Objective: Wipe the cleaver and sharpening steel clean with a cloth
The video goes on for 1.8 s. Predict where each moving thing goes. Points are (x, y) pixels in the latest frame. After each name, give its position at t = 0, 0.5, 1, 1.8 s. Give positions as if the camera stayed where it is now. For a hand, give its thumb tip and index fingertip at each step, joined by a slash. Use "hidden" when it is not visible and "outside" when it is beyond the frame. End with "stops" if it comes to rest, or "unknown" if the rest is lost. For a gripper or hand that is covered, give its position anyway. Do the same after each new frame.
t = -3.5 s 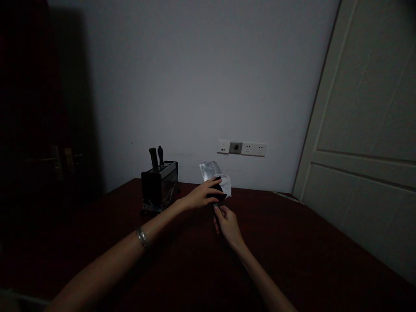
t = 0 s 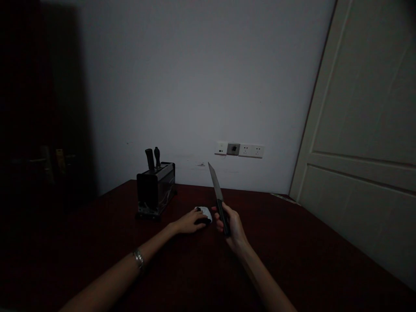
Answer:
steel cleaver with black handle: (218, 191) (217, 191) (216, 199) (215, 198)
left hand: (204, 227)/(210, 221) (203, 206)/(205, 203) (204, 196)/(214, 191) (212, 202)/(226, 191)
right hand: (221, 202)/(214, 208) (216, 203)/(213, 209) (216, 197)/(210, 209) (212, 189)/(204, 191)

